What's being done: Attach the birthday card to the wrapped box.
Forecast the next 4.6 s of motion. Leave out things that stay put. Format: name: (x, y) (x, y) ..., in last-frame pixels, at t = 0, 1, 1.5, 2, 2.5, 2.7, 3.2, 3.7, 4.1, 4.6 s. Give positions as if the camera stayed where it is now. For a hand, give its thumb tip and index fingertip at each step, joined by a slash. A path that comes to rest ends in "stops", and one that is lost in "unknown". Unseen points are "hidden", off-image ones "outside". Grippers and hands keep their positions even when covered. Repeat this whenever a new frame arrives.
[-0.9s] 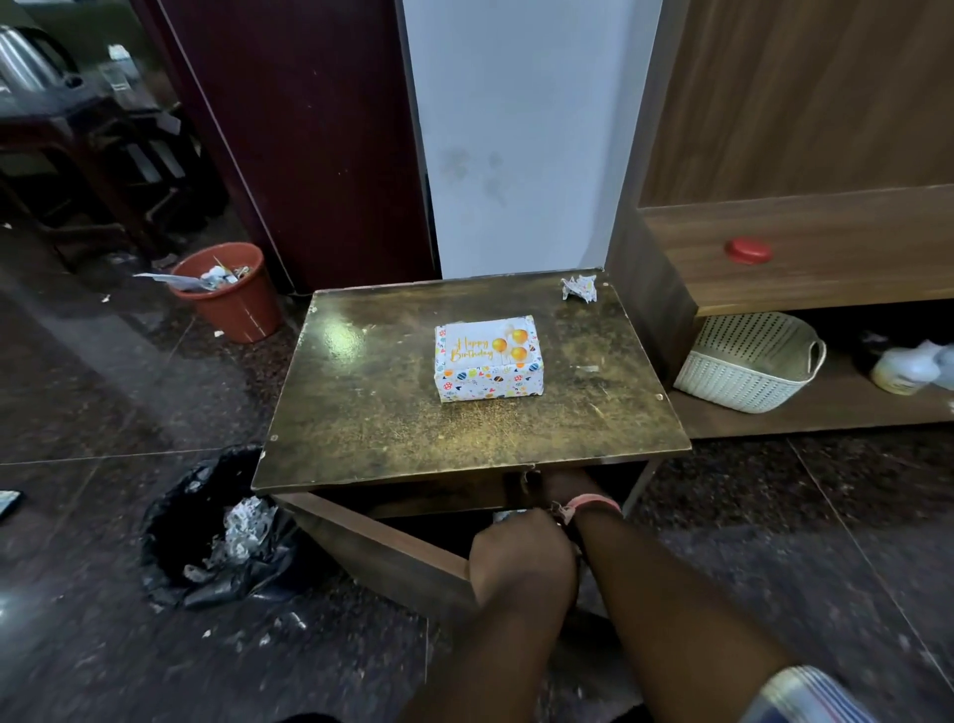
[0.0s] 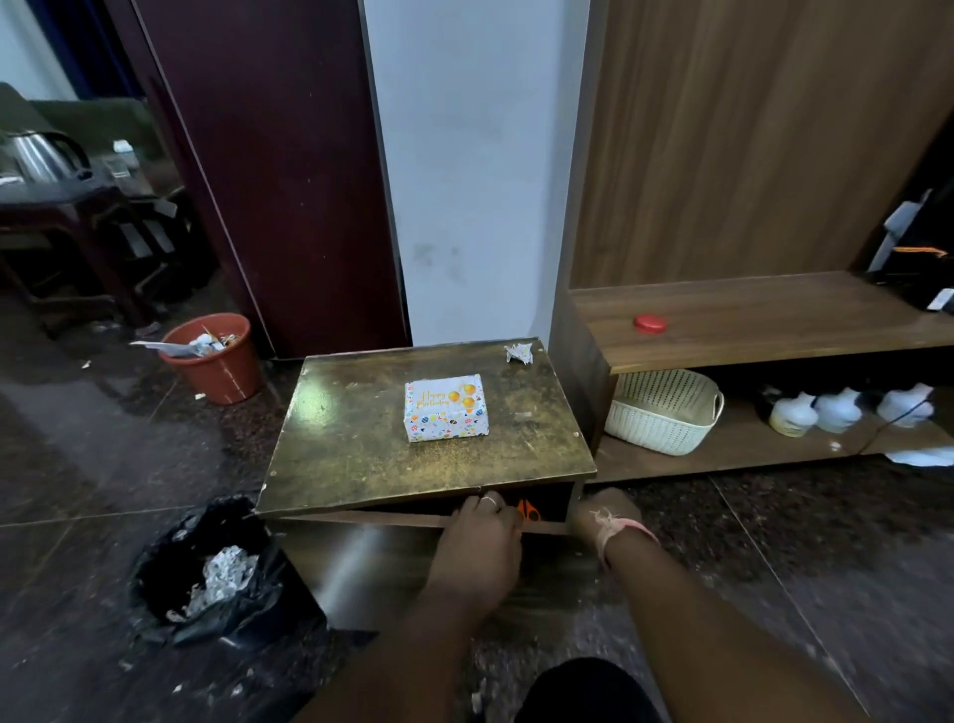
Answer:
dark wooden cabinet door: (410, 574) (391, 507) stops
crumpled wrapping paper scrap: (519, 353) (519, 353) (519, 353) (519, 353) (519, 353) (519, 353) (519, 353) (517, 353) (524, 385) (533, 431)
small clear tape scrap: (532, 419) (532, 419) hidden hidden hidden (532, 409) (491, 430) hidden hidden hidden
left hand: (513, 527)/(515, 521) (499, 447)/(507, 444) (491, 452)/(501, 434) (488, 442)/(496, 431) (484, 449)/(495, 438) (483, 442)/(495, 435) (486, 434)/(489, 411) (446, 391)/(450, 391) (424, 382)/(428, 379) (375, 422)/(378, 418)
right hand: (578, 503)/(585, 516) (529, 411)/(528, 419) (546, 415)/(532, 409) (525, 417)/(526, 412) (535, 415)/(531, 415) (537, 411)/(526, 415) (490, 429)/(484, 430) (520, 351)/(517, 343) (517, 370)/(504, 380) (515, 425)/(507, 423)

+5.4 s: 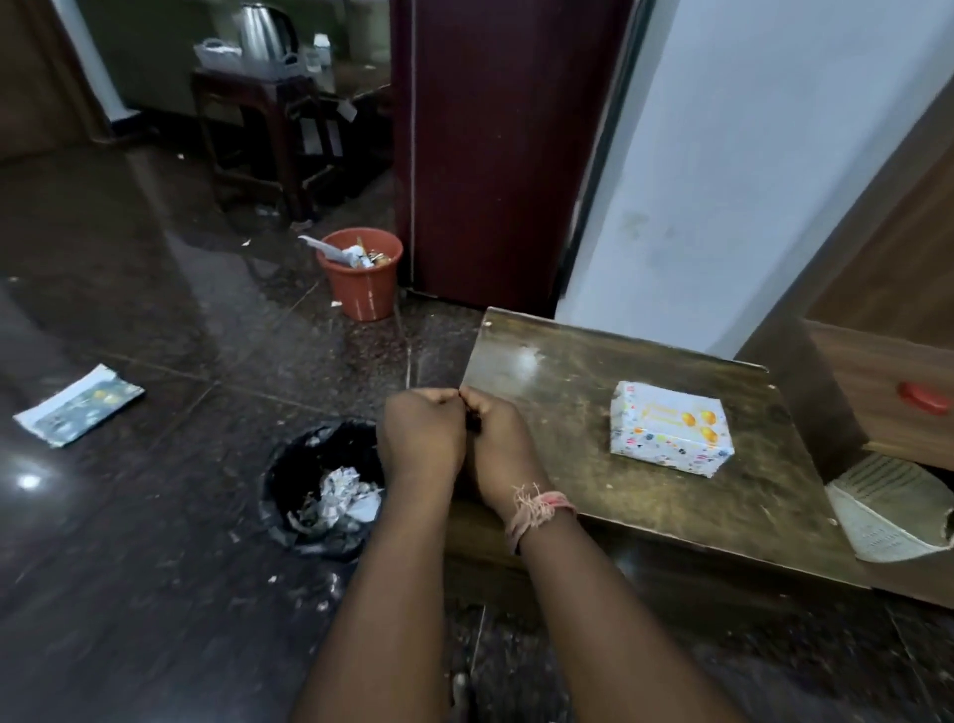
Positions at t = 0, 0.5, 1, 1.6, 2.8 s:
wrapped birthday box: (671, 428) (671, 428) (671, 428) (671, 428) (640, 404)
left hand: (462, 395)/(471, 394) (337, 462)/(339, 460) (324, 493)/(318, 504) (341, 414)/(357, 411) (620, 398)/(609, 405)
right hand: (465, 417)/(435, 408) (338, 468)/(326, 457) (346, 482)/(335, 466) (368, 416)/(348, 421) (696, 418)/(673, 414)

